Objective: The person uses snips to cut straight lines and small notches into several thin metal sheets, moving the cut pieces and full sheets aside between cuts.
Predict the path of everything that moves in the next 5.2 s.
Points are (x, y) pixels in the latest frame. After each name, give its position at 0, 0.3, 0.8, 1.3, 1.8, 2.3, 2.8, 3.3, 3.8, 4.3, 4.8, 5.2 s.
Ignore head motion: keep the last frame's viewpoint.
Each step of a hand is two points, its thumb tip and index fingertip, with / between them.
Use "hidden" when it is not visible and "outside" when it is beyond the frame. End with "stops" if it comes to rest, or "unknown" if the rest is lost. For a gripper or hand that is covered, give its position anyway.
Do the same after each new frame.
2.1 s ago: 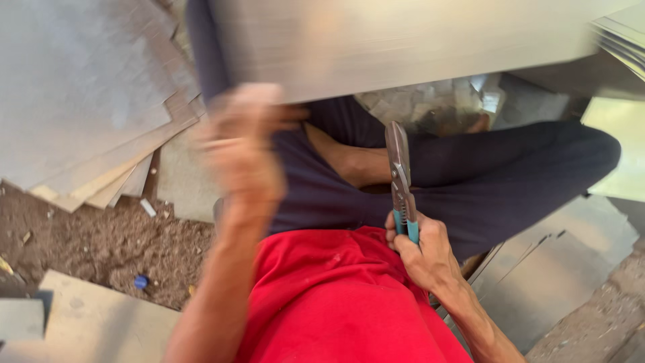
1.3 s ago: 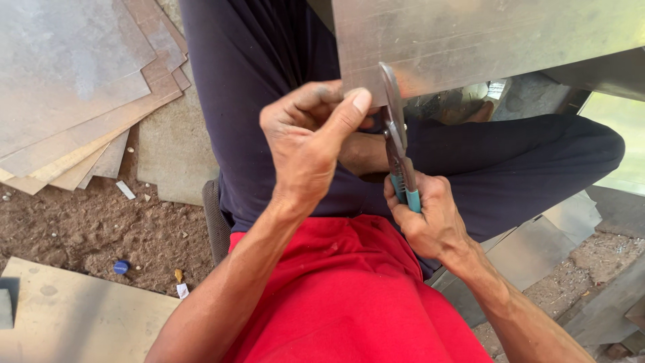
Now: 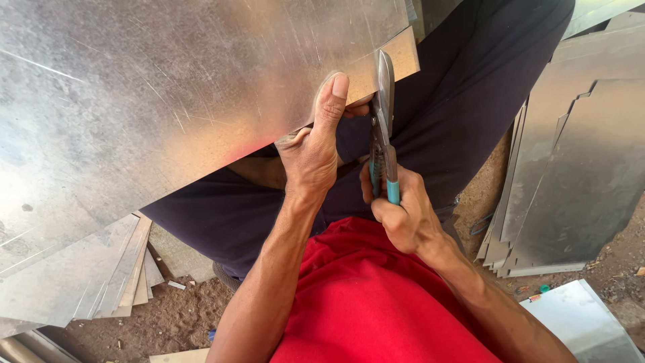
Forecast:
tin snips with teal handles: (384, 131) (385, 135) (374, 142) (205, 258) (322, 160) (332, 169) (316, 155) (323, 154) (401, 158) (390, 142) (397, 126) (407, 135)
thin metal sheet: (181, 96) (163, 66) (148, 75) outside (37, 245) stops
thin metal sheet: hidden hidden hidden outside outside outside outside (327, 8) (217, 49) (190, 91) (194, 91) (178, 99)
left hand: (341, 88)/(346, 73) (314, 88)/(318, 77) (221, 112)/(234, 116) outside outside (218, 135)/(209, 106) (222, 148)/(232, 134) (215, 158)/(223, 146) (267, 102)/(286, 138) (353, 97)/(353, 81) (352, 95)/(353, 83) (361, 77)/(346, 68)
right hand: (380, 205)/(370, 190) (406, 189)/(407, 179) (385, 198)/(370, 189) (265, 287)/(264, 285) (355, 215)/(341, 211) (364, 221)/(349, 210) (345, 229)/(313, 187) (350, 211)/(342, 205) (414, 221)/(387, 177) (390, 215)/(369, 168) (396, 193)/(389, 188) (415, 189)/(409, 181)

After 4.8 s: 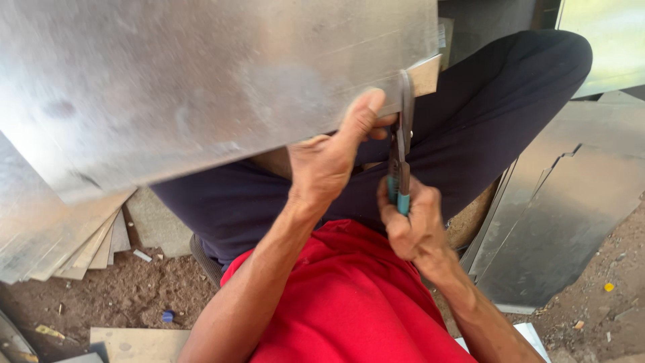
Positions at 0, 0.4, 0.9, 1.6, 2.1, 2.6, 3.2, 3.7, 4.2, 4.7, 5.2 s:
tin snips with teal handles: (402, 143) (410, 153) (358, 177) (298, 154) (325, 177) (390, 147) (388, 142) (411, 146) (361, 170) (306, 147) (315, 145)
thin metal sheet: (212, 76) (193, 81) (296, 45) (332, 31) (278, 49) (207, 48) (213, 58) (201, 57) (324, 24) (340, 16) (348, 18)
left hand: (367, 105)/(369, 94) (380, 89)/(366, 79) (148, 148)/(169, 136) (205, 130)/(210, 124) (164, 94)/(195, 109) (368, 86)/(370, 70) (365, 90)/(365, 75) (352, 112)/(342, 86) (203, 123)/(211, 117) (212, 123)/(222, 115) (187, 65)/(207, 104)
right hand: (391, 208)/(385, 202) (410, 207)/(405, 199) (371, 235)/(358, 225) (317, 221)/(307, 211) (354, 236)/(337, 216) (369, 223)/(357, 176) (364, 202)/(362, 199) (411, 209)/(409, 203) (373, 233)/(360, 221) (325, 224)/(304, 186) (335, 206)/(335, 207)

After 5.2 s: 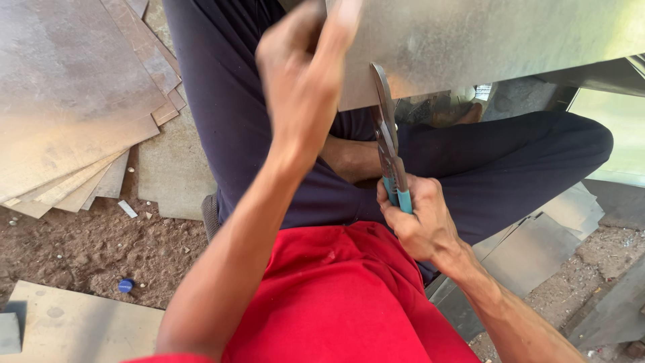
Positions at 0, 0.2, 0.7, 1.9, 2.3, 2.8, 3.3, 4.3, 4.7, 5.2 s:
tin snips with teal handles: (389, 143) (404, 164) (448, 177) (440, 175) (405, 180) (388, 151) (390, 154) (460, 164) (453, 165) (460, 164)
thin metal sheet: (484, 42) (475, 47) (368, 39) (315, 26) (471, 49) (458, 47) (472, 55) (377, 42) (368, 9) outside
left hand: (346, 21)/(337, 66) (352, 9)/(347, 43) (462, 118)/(460, 112) (301, 95)/(305, 64) (340, 109)/(334, 91) (349, 107)/(349, 100) (339, 2)/(328, 59) (469, 115)/(467, 102) (452, 96)/(439, 82) (408, 66)/(388, 54)
right hand: (390, 206)/(387, 207) (418, 228)/(402, 210) (427, 238)/(415, 196) (429, 228)/(423, 229) (398, 247)/(381, 220) (392, 223)/(373, 188) (397, 213)/(388, 207) (441, 221)/(429, 191) (464, 207)/(467, 196) (439, 215)/(427, 203)

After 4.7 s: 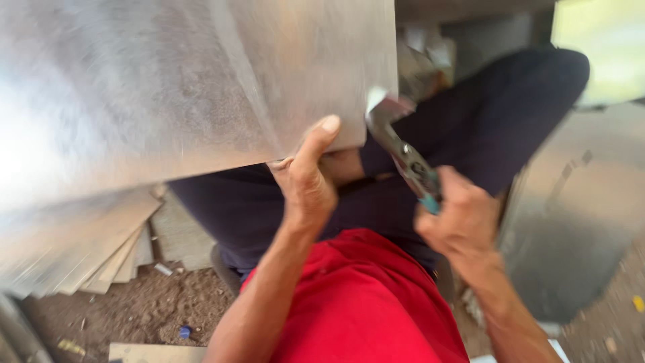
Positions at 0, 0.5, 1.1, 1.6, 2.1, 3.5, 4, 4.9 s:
tin snips with teal handles: (405, 157) (403, 157) (219, 225) (335, 149) (323, 147) (316, 157) (322, 152) (322, 156)
thin metal sheet: (192, 86) (150, 92) outside outside stops
left hand: (334, 111)/(325, 99) (277, 103)/(266, 96) outside outside outside outside outside outside
right hand: (430, 197)/(431, 184) (401, 215)/(388, 206) (274, 261)/(264, 263) (351, 217)/(337, 205) (348, 214)/(332, 202) (347, 215)/(331, 208) (347, 213)/(332, 204) (349, 214)/(332, 203)

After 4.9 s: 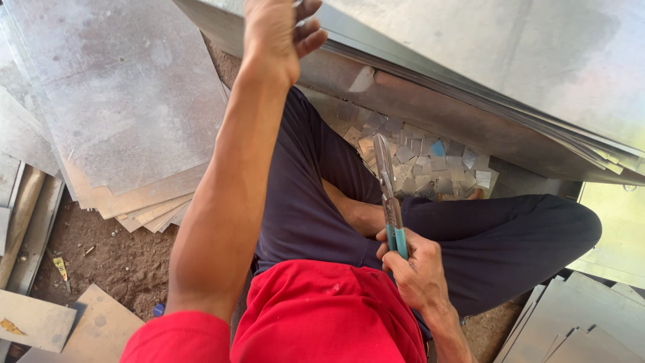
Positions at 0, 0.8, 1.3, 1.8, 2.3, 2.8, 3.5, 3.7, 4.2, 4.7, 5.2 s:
tin snips with teal handles: (390, 200) (380, 205) (389, 205) (427, 241) (436, 221) (436, 220) (423, 245) (405, 231) (388, 205) (387, 190) (398, 212)
thin metal sheet: (494, 55) (443, 107) (445, 115) (353, 104) (347, 110) (347, 111) (343, 97) (430, 108) (426, 109) (426, 111) (420, 110)
left hand: outside (352, 151)/(356, 144) (355, 150)/(357, 149) (374, 143)/(374, 163) (432, 171)/(434, 166) (432, 170)/(431, 168) (229, 100)/(227, 102) (334, 136)/(335, 129) (347, 143)/(349, 138) (349, 144)/(349, 138) (363, 94)/(352, 130)
right hand: (391, 254)/(380, 239) (371, 261)/(361, 224) (380, 254)/(374, 247) (416, 292)/(409, 256) (411, 271)/(409, 234) (418, 260)/(415, 252) (413, 291)/(406, 292) (399, 276)/(387, 262) (378, 263)/(367, 227) (384, 240)/(375, 228) (406, 259)/(396, 252)

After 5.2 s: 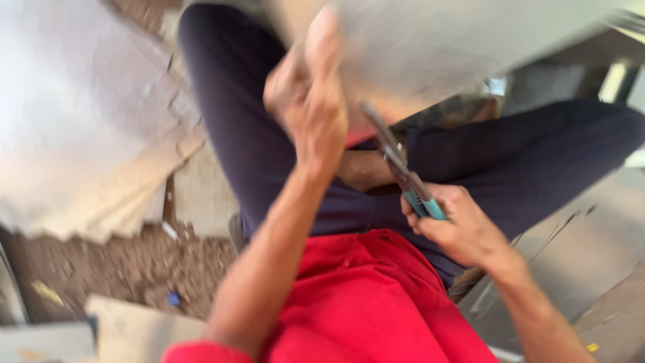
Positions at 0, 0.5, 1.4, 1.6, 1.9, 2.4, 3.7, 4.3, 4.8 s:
tin snips with teal handles: (401, 166) (441, 153) (451, 177) (450, 160) (442, 169) (367, 150) (436, 161) (444, 144) (444, 168)
thin metal sheet: (433, 45) (299, 36) (265, 56) (277, 57) (294, 45) (399, 22) (288, 36) (314, 54) (260, 60)
left hand: (333, 28)/(328, 84) (436, 94)/(435, 80) (465, 88)/(457, 76) (416, 109)/(407, 96) (69, 77)/(72, 72) (296, 109)/(302, 100) (425, 89)/(421, 80) (442, 97)/(438, 83) (443, 96)/(428, 80)
right hand: (423, 220)/(408, 211) (420, 221)/(408, 179) (441, 224)/(434, 218) (447, 218)/(438, 212) (433, 222)/(423, 220) (377, 223)/(352, 183) (423, 225)/(406, 184) (420, 196)/(412, 189) (432, 217)/(426, 209)

